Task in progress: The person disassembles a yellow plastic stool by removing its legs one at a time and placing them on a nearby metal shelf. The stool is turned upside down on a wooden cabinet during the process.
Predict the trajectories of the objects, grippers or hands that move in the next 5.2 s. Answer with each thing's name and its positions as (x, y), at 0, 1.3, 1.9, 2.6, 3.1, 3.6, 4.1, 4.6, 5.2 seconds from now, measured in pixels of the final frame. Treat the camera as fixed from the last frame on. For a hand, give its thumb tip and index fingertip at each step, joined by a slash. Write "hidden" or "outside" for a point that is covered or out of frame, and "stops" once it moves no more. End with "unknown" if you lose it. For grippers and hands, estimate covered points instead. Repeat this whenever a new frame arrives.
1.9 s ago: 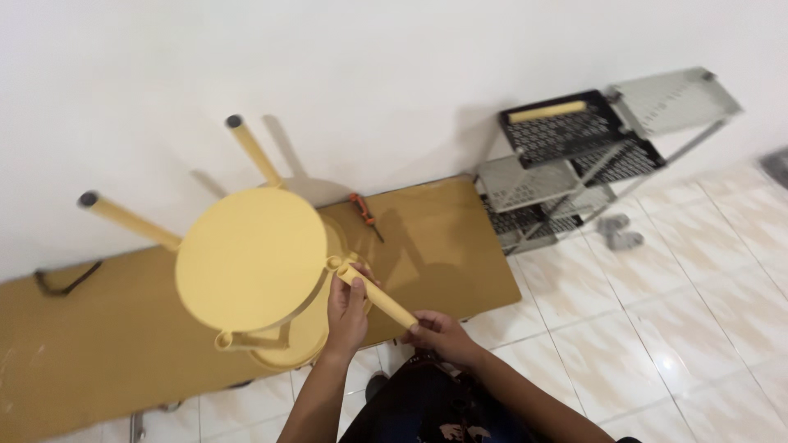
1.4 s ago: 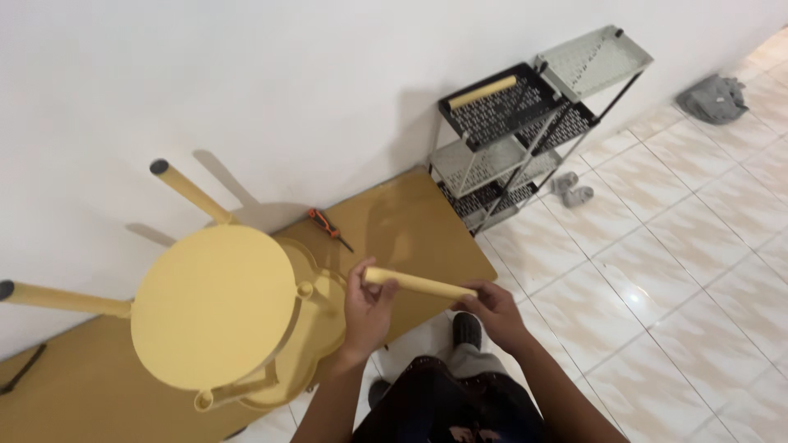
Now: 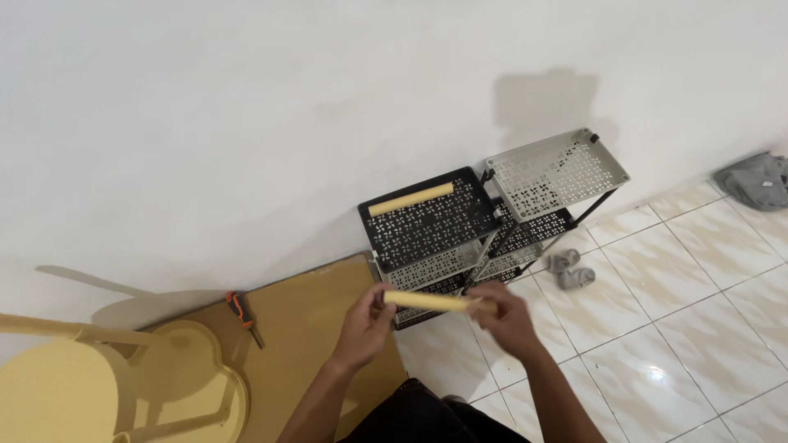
yellow plastic stool body: (111, 394) (111, 394) (111, 394) (111, 394) (111, 394) (111, 394) (96, 431) outside outside
yellow stool leg: (438, 302) (422, 213) (405, 231) stops
yellow stool leg with black cap: (37, 326) (37, 326) (37, 326) (37, 326) (37, 326) (37, 326) (18, 338) (50, 379) (106, 404)
left hand: (394, 306)/(396, 289) (408, 259)/(382, 220) (357, 319)/(329, 289) (302, 402)/(273, 362) outside outside outside outside outside
right hand: (472, 308)/(468, 295) (447, 235)/(463, 202) (428, 299)/(427, 280) (338, 388)/(335, 368) outside outside outside/(121, 442) outside outside/(107, 406)

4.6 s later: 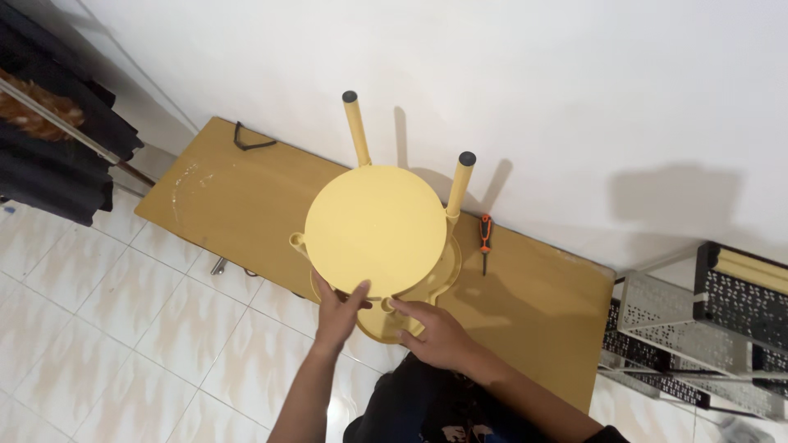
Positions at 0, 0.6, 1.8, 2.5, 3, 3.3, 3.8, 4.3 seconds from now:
yellow stool leg with black cap: (459, 185) (455, 228) (447, 270) (440, 268) (437, 266) (431, 270) (433, 270) (438, 273)
yellow stool leg with black cap: (357, 128) (398, 131) (444, 150) stops
left hand: (364, 282)/(321, 254) (327, 264)/(310, 228) (433, 292)/(423, 247) (433, 305)/(434, 291) (463, 268)/(449, 277) (454, 251)/(454, 263) (455, 264)/(448, 278) (459, 307)/(469, 291)
right hand: (401, 336)/(391, 303) (447, 261)/(460, 230) (431, 290)/(435, 267) (420, 285)/(420, 264) (416, 285)/(421, 257) (415, 286)/(418, 250) (413, 291)/(412, 260) (414, 286)/(414, 268)

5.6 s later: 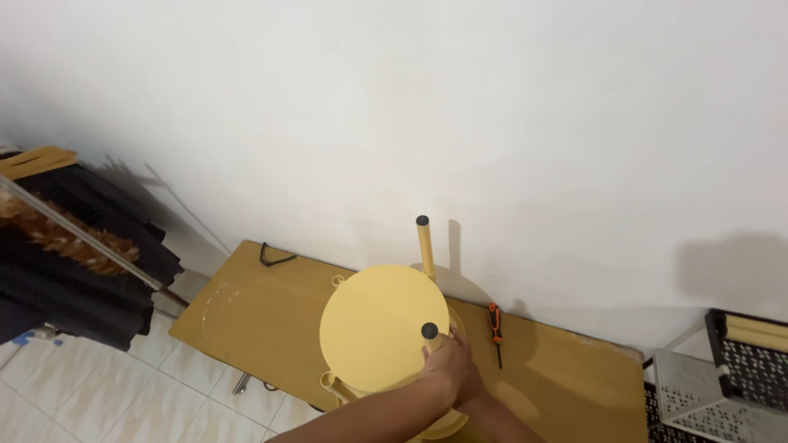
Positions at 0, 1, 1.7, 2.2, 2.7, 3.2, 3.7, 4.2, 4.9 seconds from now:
yellow stool leg with black cap: (433, 347) (442, 352) (441, 348) (437, 348) (436, 330) (436, 356) (426, 352) (420, 364) (419, 343)
left hand: (419, 390)/(428, 366) (433, 375)/(450, 352) (433, 372)/(448, 349) (431, 376)/(444, 354) (426, 359)/(427, 353) (425, 381)/(431, 372) (420, 385)/(428, 372) (417, 389)/(441, 343) (399, 375)/(383, 347)
right hand: (425, 365)/(436, 332) (446, 342)/(443, 332) (432, 349)/(438, 341) (444, 342)/(441, 337) (423, 343)/(424, 352) (429, 335)/(431, 336) (411, 352)/(418, 349) (413, 358)/(423, 340) (413, 366)/(410, 339)

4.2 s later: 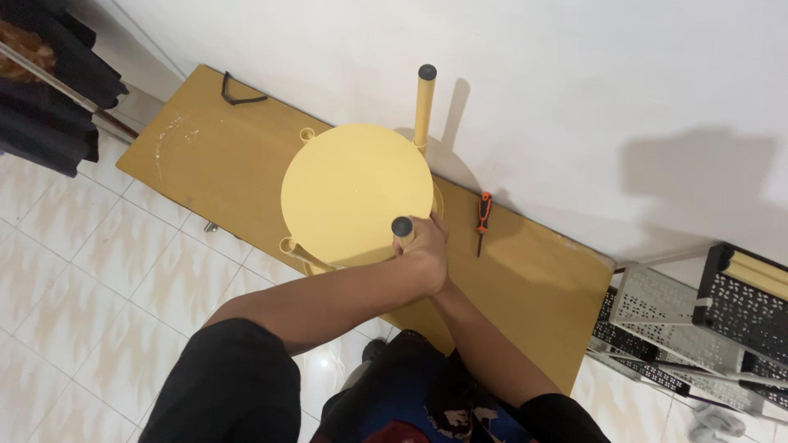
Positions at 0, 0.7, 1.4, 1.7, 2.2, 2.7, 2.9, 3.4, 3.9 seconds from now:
yellow stool leg with black cap: (405, 240) (408, 220) (454, 123) (415, 197) (458, 286) (615, 350) (639, 369) (780, 353) outside
left hand: (399, 264)/(429, 222) (387, 251)/(372, 221) (414, 252)/(403, 201) (401, 254)/(394, 221) (435, 257)/(441, 253) (559, 328)/(571, 316) (599, 329)/(598, 332) (723, 334)/(714, 311) (775, 313)/(771, 278)
right hand: (399, 234)/(410, 217) (400, 243)/(400, 215) (413, 163)/(422, 163) (422, 219)/(406, 210) (491, 303)/(488, 294) (671, 378)/(662, 367) (705, 387)/(672, 384) outside outside

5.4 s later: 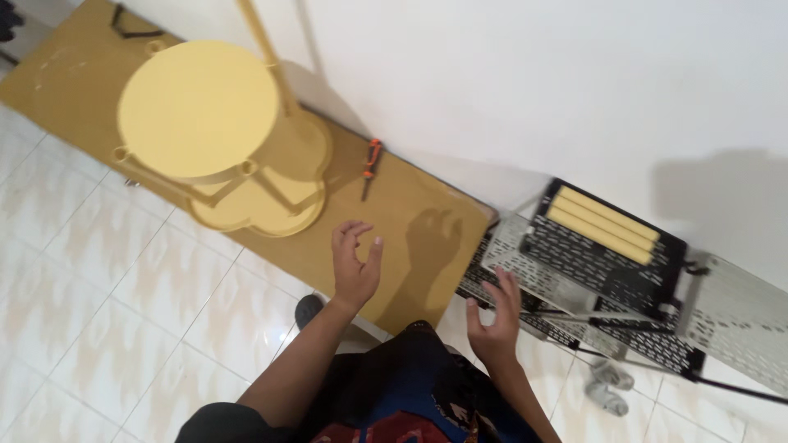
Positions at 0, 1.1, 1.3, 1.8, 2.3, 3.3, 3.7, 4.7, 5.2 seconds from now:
yellow plastic stool body: (215, 133) (256, 138) (260, 143) (252, 140) (264, 144) (273, 138) stops
yellow stool leg with black cap: (255, 25) (297, 40) (307, 61) (312, 97) (318, 133) (250, 161) (262, 168) (270, 163) (270, 152)
left hand: (378, 241)/(370, 227) (285, 183)/(294, 197) (271, 195)/(286, 194) (227, 191)/(247, 190) (210, 186)/(227, 193) (262, 190)/(244, 136) (263, 187)/(248, 134) (277, 189)/(260, 136) (274, 188)/(260, 137)
right hand: (471, 299)/(482, 283) (305, 234)/(309, 219) (310, 212)/(318, 192) (314, 140)/(328, 109) (306, 157)/(312, 146) (240, 171)/(248, 177) (253, 171)/(268, 190) (261, 160)/(275, 181) (257, 154)/(269, 174)

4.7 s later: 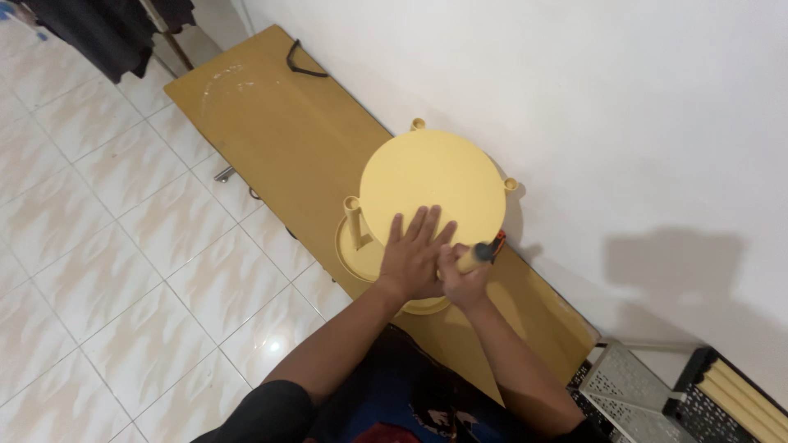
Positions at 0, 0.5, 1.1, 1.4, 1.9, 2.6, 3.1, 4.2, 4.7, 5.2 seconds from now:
yellow stool leg with black cap: (468, 260) (476, 252) (481, 249) (490, 223) (491, 267) (533, 387) (610, 424) outside outside outside
left hand: (452, 278)/(451, 222) (450, 277)/(451, 223) (450, 281)/(448, 224) (451, 284)/(445, 223) (462, 286)/(453, 226) (520, 326)/(521, 317) (602, 392)/(599, 386) outside/(755, 426) outside/(764, 413) outside/(761, 418)
right hand: (448, 247)/(453, 271) (450, 242)/(455, 265) (448, 240)/(449, 265) (459, 226)/(469, 245) (499, 267)/(481, 254) (545, 414)/(536, 395) outside/(627, 439) outside outside outside

